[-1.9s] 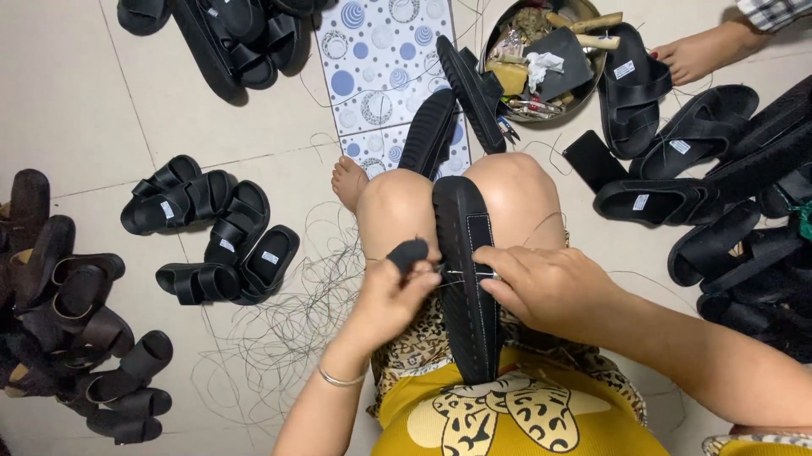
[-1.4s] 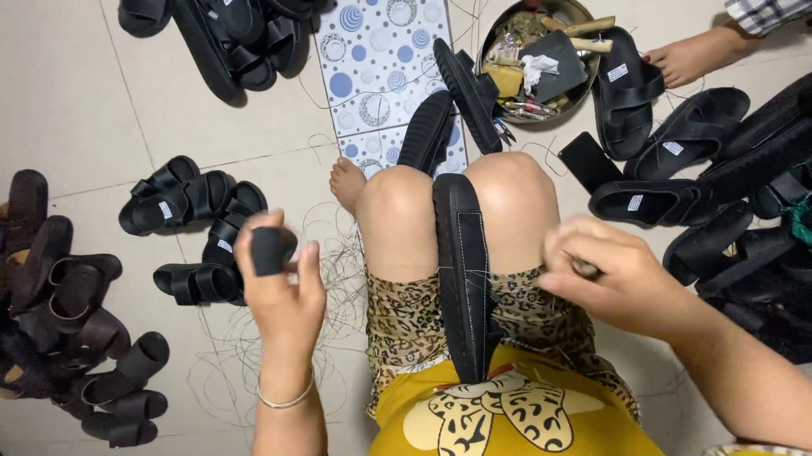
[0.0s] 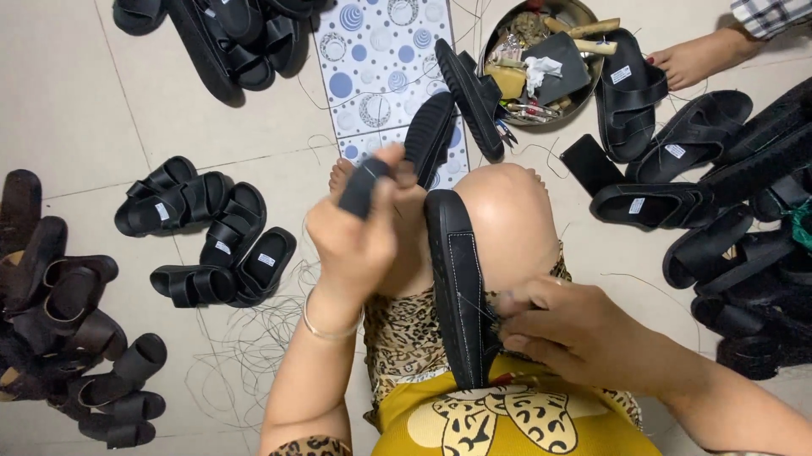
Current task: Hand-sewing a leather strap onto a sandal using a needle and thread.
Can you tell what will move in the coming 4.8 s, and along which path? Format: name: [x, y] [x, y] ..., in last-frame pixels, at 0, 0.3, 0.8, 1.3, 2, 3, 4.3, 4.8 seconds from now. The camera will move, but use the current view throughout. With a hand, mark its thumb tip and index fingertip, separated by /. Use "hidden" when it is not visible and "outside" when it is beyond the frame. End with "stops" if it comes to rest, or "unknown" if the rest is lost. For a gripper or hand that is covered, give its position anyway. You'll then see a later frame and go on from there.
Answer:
black sandal with white stitching: [459, 289] [459, 289] [457, 286] [460, 281] [463, 285] [480, 256] [460, 286] [459, 288]
sewing awl with needle tip: [505, 322] [510, 303] [519, 274] [515, 270] [473, 276] hidden hidden [520, 269]
dark sewing thread: [476, 308] [398, 241] hidden hidden [440, 281] [413, 255] [408, 242] hidden
left hand: [391, 180]/[392, 149] [306, 139]/[331, 150] [445, 307]/[426, 208] [457, 314]/[437, 203] [431, 275]/[437, 269] [504, 349]/[469, 352] [340, 138]/[357, 152] [453, 302]/[441, 215]
right hand: [515, 344]/[506, 339] [523, 251]/[533, 302] [522, 303]/[483, 277] [534, 297]/[479, 265] [483, 287]/[469, 242] [516, 278]/[495, 281] [526, 262]/[523, 304] [517, 296]/[484, 270]

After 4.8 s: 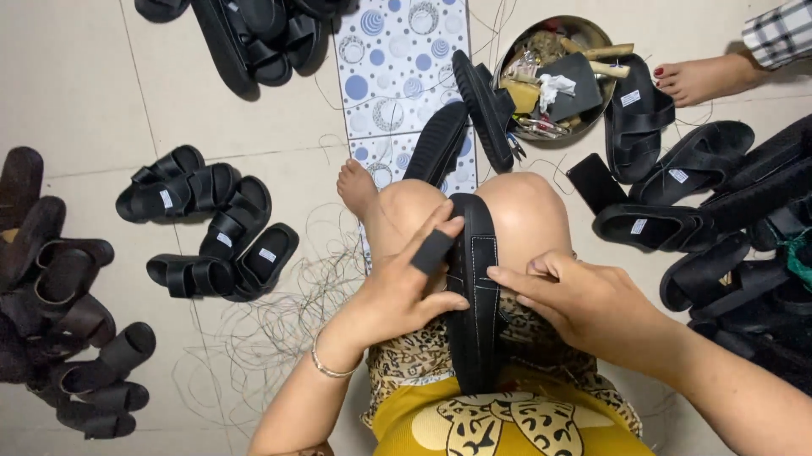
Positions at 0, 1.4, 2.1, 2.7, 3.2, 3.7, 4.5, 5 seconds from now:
black sandal with white stitching: [473, 294] [467, 295] [451, 317] [471, 266] [480, 299] [476, 310] [478, 304] [470, 302]
sewing awl with needle tip: [533, 277] [482, 270] hidden hidden hidden [522, 325] [540, 286] [537, 285]
dark sewing thread: hidden [449, 274] [498, 298] [417, 254] [542, 263] hidden hidden hidden
left hand: [465, 307]/[460, 220] [458, 277]/[447, 280] [389, 280]/[375, 254] [491, 344]/[472, 344] [450, 309]/[456, 326] [426, 190]/[439, 182] [469, 309]/[464, 212] [474, 308]/[466, 212]
right hand: [528, 304]/[498, 277] [496, 282]/[482, 248] [592, 292]/[582, 294] [533, 265]/[509, 261] [663, 176]/[672, 151] [536, 347]/[522, 347] [536, 310]/[503, 281] [544, 299]/[503, 262]

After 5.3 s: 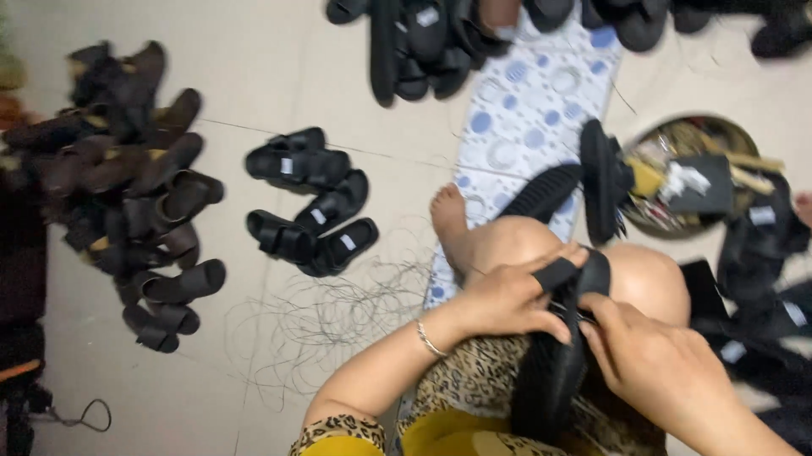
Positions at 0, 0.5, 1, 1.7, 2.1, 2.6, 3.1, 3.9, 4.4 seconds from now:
black sandal with white stitching: [561, 348] [553, 336] [557, 335] [563, 337] [563, 334] [556, 332] [567, 347] [558, 345] [558, 345]
sewing awl with needle tip: [614, 327] [596, 311] [646, 330] [689, 346] [710, 346] [648, 351] [667, 352] [700, 353] hidden
dark sewing thread: hidden [492, 264] [597, 325] [613, 340] [525, 276] [531, 283] [564, 402] [611, 337] [619, 338]
left hand: [565, 344]/[582, 256] [544, 307]/[559, 291] [530, 258]/[527, 227] [577, 414]/[555, 408] [574, 362]/[572, 363] [572, 371]/[563, 373] [552, 392]/[544, 400] [531, 309]/[541, 298] [421, 256]/[416, 254]
right hand: [595, 333]/[599, 299] [601, 328]/[602, 290] [637, 343]/[632, 322] [643, 347]/[649, 321] [656, 350]/[658, 343] [612, 349]/[618, 325] [581, 351]/[589, 337] [671, 362]/[654, 359] outside

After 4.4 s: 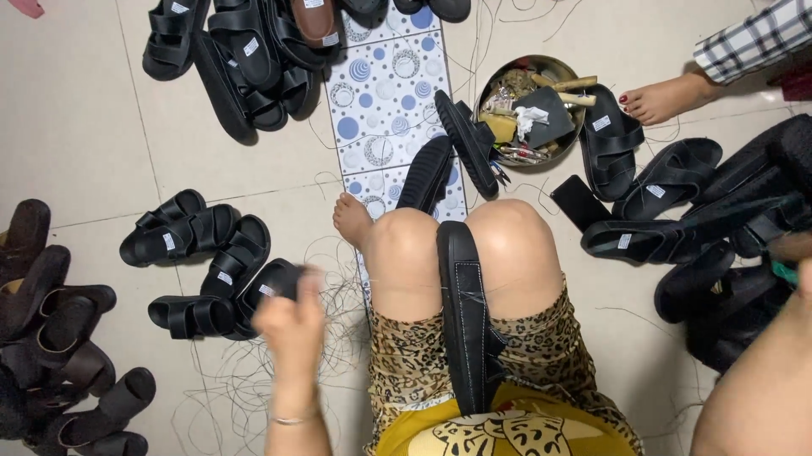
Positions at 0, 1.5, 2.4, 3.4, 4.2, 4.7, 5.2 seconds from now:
sewing awl with needle tip: hidden hidden [512, 290] [594, 292] [527, 303] [723, 184] [648, 218]
dark sewing thread: [507, 290] [417, 287] hidden [516, 282] [414, 287] [516, 267] [423, 246]
left hand: [322, 280]/[317, 279] [363, 271]/[349, 235] [460, 327]/[450, 234] [388, 270]/[384, 251] [487, 375]/[481, 377] [431, 339]/[432, 357] [349, 115]/[370, 108]
right hand: [757, 234]/[749, 232] [552, 288]/[524, 254] [520, 314]/[483, 275] [570, 313]/[545, 267] [497, 317]/[482, 319] [680, 174]/[680, 153] [521, 331]/[520, 348]

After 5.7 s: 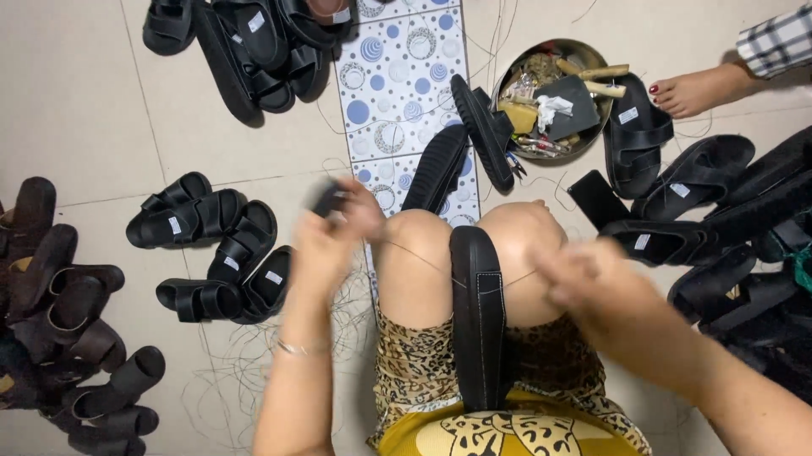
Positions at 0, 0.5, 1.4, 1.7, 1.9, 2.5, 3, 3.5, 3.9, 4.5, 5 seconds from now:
sewing awl with needle tip: [594, 257] [526, 284] [507, 286] [576, 278] [598, 292] [536, 314] hidden hidden hidden [534, 281] [501, 276]
dark sewing thread: [421, 260] [415, 266] [403, 278] [421, 265] [525, 270] [424, 278] [519, 277] [420, 236] [421, 251] [534, 239] [462, 287]
left hand: [369, 227]/[359, 191] [464, 321]/[462, 231] [463, 295]/[465, 281] [484, 337]/[482, 335] [503, 321]/[493, 336] [504, 389]/[491, 394] [446, 310]/[462, 318] [344, 130]/[372, 136] [377, 224]/[368, 195] [473, 318]/[467, 233] [432, 326]/[434, 314]
right hand: [567, 298]/[533, 258] [535, 311]/[495, 284] [535, 298]/[506, 267] [557, 297]/[538, 270] [571, 295]/[553, 286] [498, 319]/[474, 308] [563, 263]/[553, 226] [549, 255]/[542, 295] [566, 277]/[540, 238] [535, 307]/[497, 273] [506, 284]/[494, 254]

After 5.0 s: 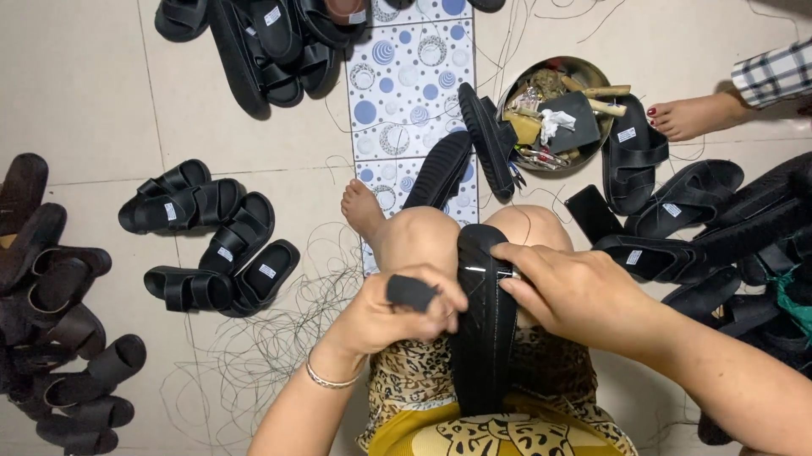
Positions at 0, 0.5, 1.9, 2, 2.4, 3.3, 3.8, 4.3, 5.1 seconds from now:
sewing awl with needle tip: [505, 272] [610, 261] [562, 267] [557, 268] [512, 251] [667, 219] [549, 275] [549, 278] [513, 265]
dark sewing thread: [467, 281] [448, 278] hidden hidden [495, 262] [534, 263] hidden hidden [475, 284]
left hand: [437, 318]/[438, 306] [411, 275]/[413, 250] [438, 280]/[420, 291] [466, 320]/[430, 341] [482, 327]/[496, 281] [369, 289]/[386, 278] [478, 316]/[473, 231] [486, 313]/[483, 237] [455, 302]/[451, 292]
right hand: [510, 281]/[499, 251] [635, 278]/[596, 242] [544, 257]/[540, 206] [530, 281]/[512, 216] [520, 248]/[502, 219] [634, 220]/[645, 185] [556, 303]/[512, 279] [569, 303]/[519, 263] [517, 275]/[515, 249]

